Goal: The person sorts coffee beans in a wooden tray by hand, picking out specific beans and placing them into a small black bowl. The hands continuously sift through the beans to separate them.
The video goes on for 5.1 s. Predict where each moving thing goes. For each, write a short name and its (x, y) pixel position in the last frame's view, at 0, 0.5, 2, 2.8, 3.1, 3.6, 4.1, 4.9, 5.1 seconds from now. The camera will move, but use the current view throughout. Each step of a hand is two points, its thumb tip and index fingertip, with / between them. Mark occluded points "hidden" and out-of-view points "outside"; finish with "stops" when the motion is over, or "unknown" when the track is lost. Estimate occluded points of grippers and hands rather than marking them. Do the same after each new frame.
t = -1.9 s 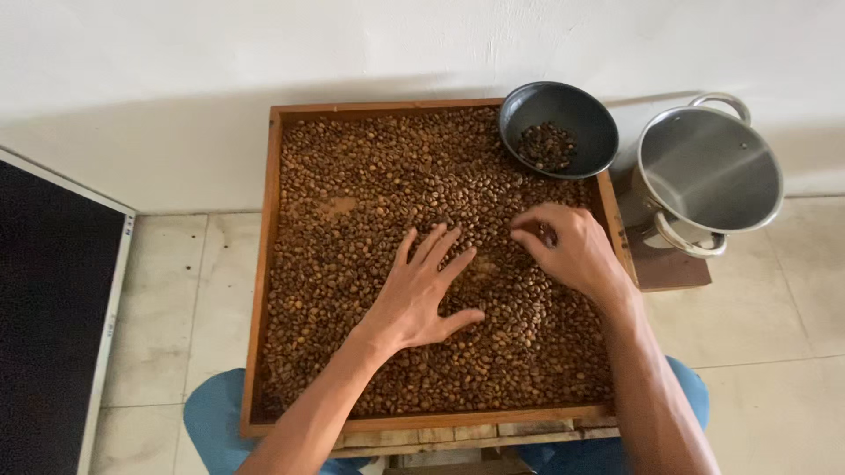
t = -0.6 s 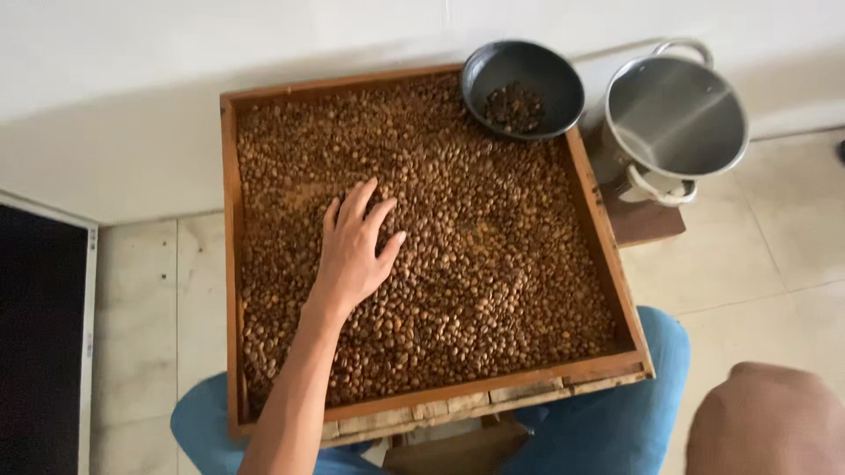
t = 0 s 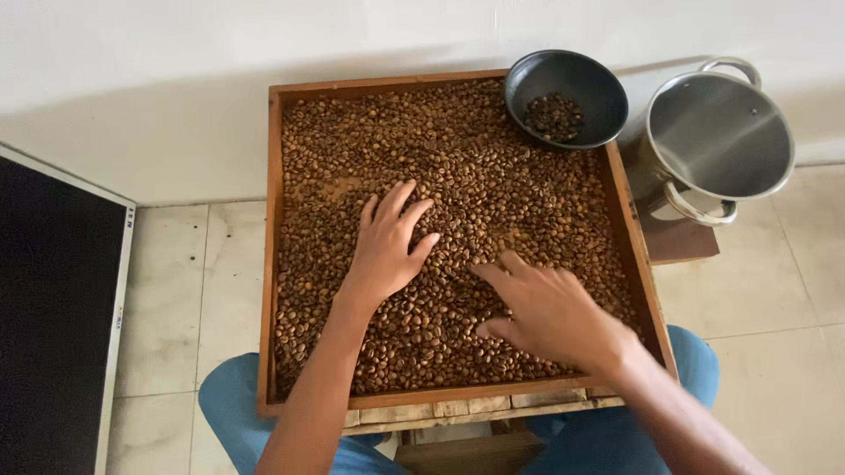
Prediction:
left hand: (438, 233)/(431, 204) (470, 381)/(469, 312) (412, 332)/(386, 256) (401, 319)/(387, 263) (400, 319)/(386, 262) (401, 319)/(386, 263) (388, 310)/(381, 261) stops
right hand: (478, 331)/(477, 272) (483, 256)/(479, 235) (445, 288)/(466, 246) (515, 271)/(511, 250) (490, 259)/(488, 242) (488, 236)/(483, 224) (553, 262)/(543, 248) (513, 320)/(512, 306) (537, 256)/(525, 252)

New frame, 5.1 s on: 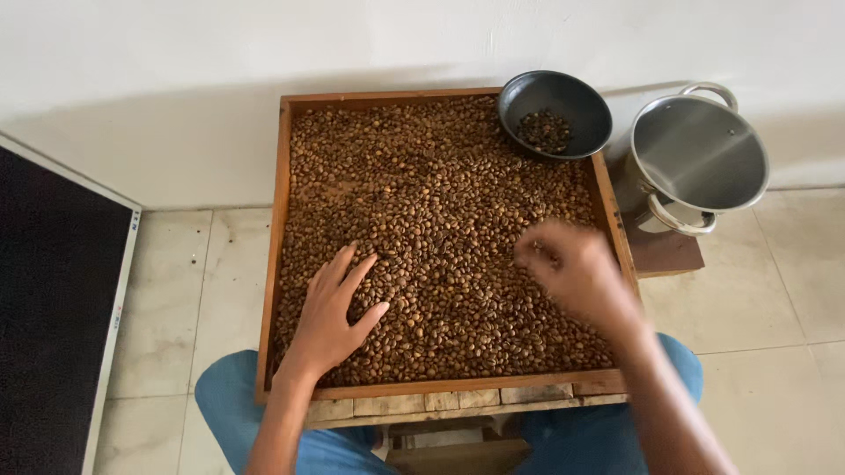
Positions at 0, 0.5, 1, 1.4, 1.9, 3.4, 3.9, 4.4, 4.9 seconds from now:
left hand: (387, 305)/(378, 259) (380, 307)/(372, 262) (380, 310)/(380, 264) (439, 346)/(435, 316) (420, 277)/(415, 271) (421, 279)/(436, 273) stops
right hand: (525, 253)/(514, 249) (459, 306)/(449, 303) (451, 300)/(451, 293) (554, 145)/(567, 102) (529, 286)/(521, 281) (518, 215)/(524, 205) (444, 304)/(474, 259) (478, 297)/(474, 256) (553, 268)/(547, 256)

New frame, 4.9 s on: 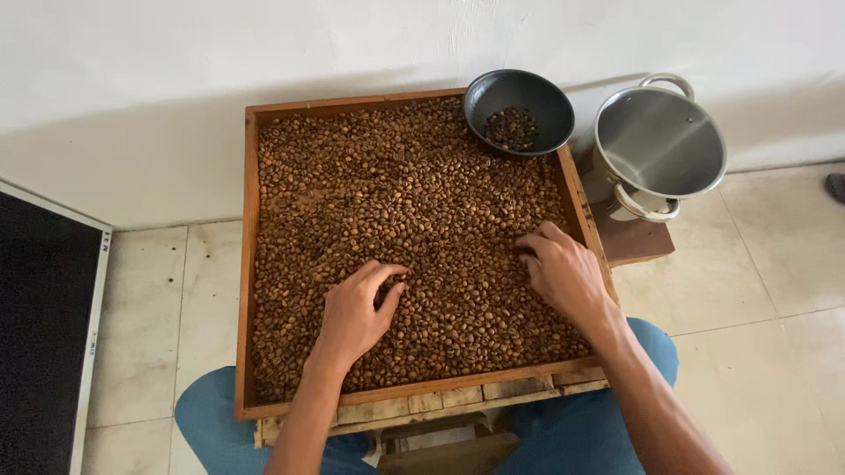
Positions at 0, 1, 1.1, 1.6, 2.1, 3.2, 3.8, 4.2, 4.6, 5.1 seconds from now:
left hand: (401, 285)/(407, 273) (401, 285)/(407, 273) (400, 284)/(406, 272) (400, 284)/(406, 273) (397, 285)/(404, 271) (375, 272)/(386, 265) (377, 272)/(388, 264) (379, 274)/(390, 266) (400, 281)/(397, 265) (424, 301)/(418, 282)
right hand: (526, 263)/(521, 251) (522, 258)/(515, 249) (523, 259)/(514, 248) (507, 265)/(505, 251) (517, 136)/(524, 111) (472, 264)/(459, 219) (511, 209)/(500, 204) (511, 197)/(505, 186) (450, 290)/(443, 292) (486, 295)/(482, 276)

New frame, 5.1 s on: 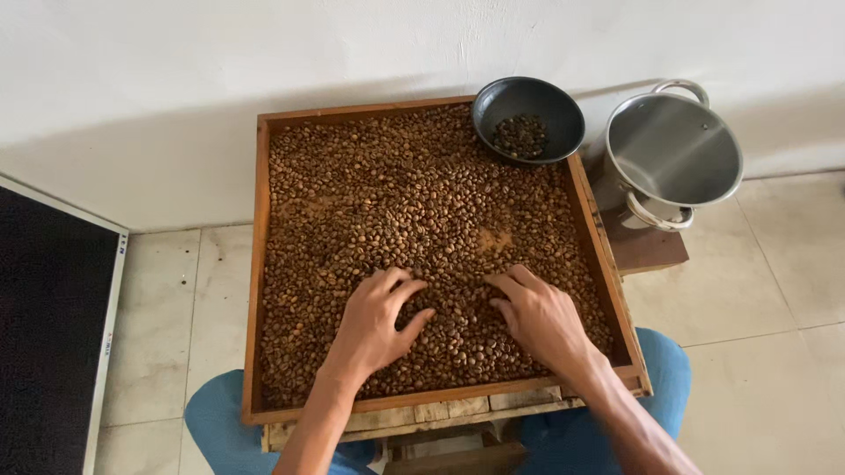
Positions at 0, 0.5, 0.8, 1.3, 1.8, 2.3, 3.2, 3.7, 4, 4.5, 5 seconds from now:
left hand: (429, 309)/(424, 289) (423, 305)/(424, 295) (419, 303)/(421, 293) (417, 301)/(419, 291) (415, 303)/(417, 296) (412, 301)/(416, 289) (395, 284)/(401, 270) (443, 325)/(440, 303) (432, 250)/(430, 219) (384, 323)/(389, 311) (385, 321)/(387, 310)
right hand: (492, 304)/(488, 284) (525, 226)/(525, 220) (512, 234)/(516, 224) (507, 231)/(507, 228) (471, 227)/(467, 217) (454, 267)/(449, 256) (417, 332)/(440, 271) (485, 248)/(473, 228) (488, 250)/(478, 226) (444, 316)/(443, 309) (442, 322)/(437, 303)

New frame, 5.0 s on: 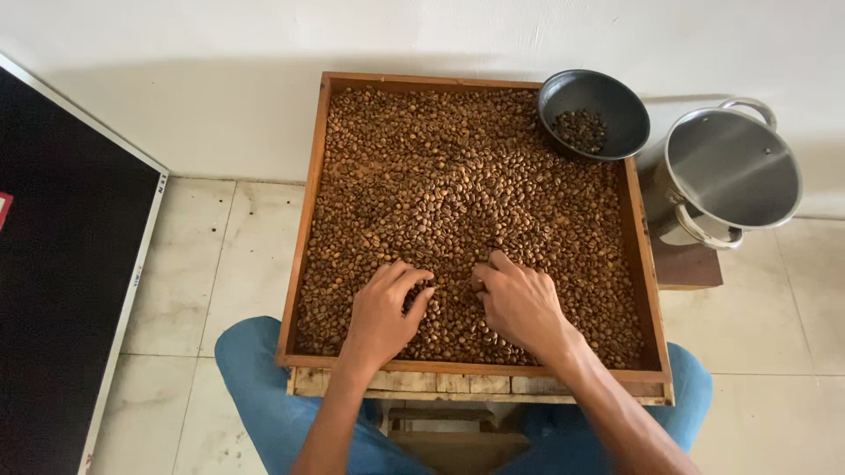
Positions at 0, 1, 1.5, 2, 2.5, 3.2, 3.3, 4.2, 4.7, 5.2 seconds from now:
left hand: (430, 288)/(431, 278) (429, 284)/(436, 275) (376, 296)/(372, 279) (410, 294)/(395, 262) (403, 303)/(389, 271) (404, 300)/(391, 269) (404, 299)/(393, 270) (409, 303)/(384, 255) (408, 301)/(393, 265) (405, 304)/(397, 268)
right hand: (481, 300)/(477, 281) (518, 335)/(533, 291) (552, 278)/(559, 248) (437, 279)/(463, 245) (508, 277)/(506, 246) (558, 281)/(554, 262) (557, 285)/(554, 265) (526, 246)/(576, 209) (437, 294)/(439, 253) (508, 259)/(499, 232)

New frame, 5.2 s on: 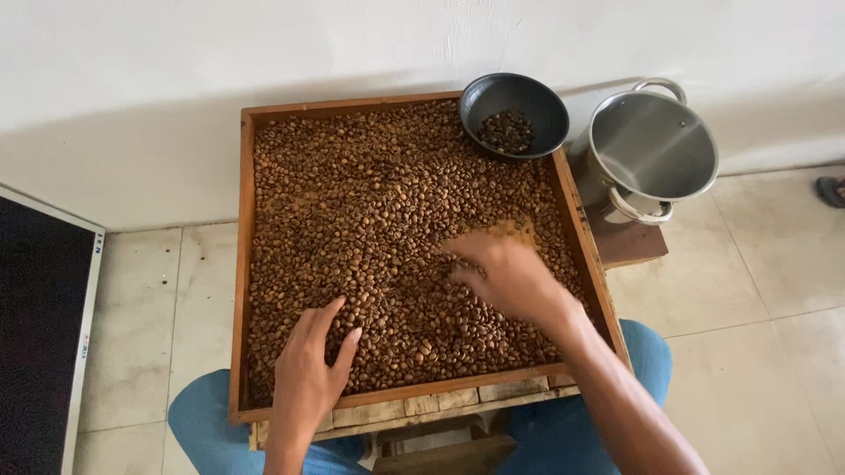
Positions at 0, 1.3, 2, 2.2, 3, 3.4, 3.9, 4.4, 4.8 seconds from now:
left hand: (356, 334)/(343, 299) (354, 332)/(345, 299) (282, 332)/(287, 310) (264, 321)/(254, 290) (402, 266)/(405, 225) (375, 233)/(371, 197) (414, 259)/(376, 200) (410, 251)/(408, 212) (395, 182)/(359, 147)
right hand: (449, 271)/(437, 246) (377, 281)/(369, 273) (507, 121)/(505, 112) (509, 143)/(510, 120) (486, 206)/(490, 190) (431, 222)/(454, 190) (432, 255)/(418, 241) (459, 220)/(452, 206) (439, 209)/(474, 169)

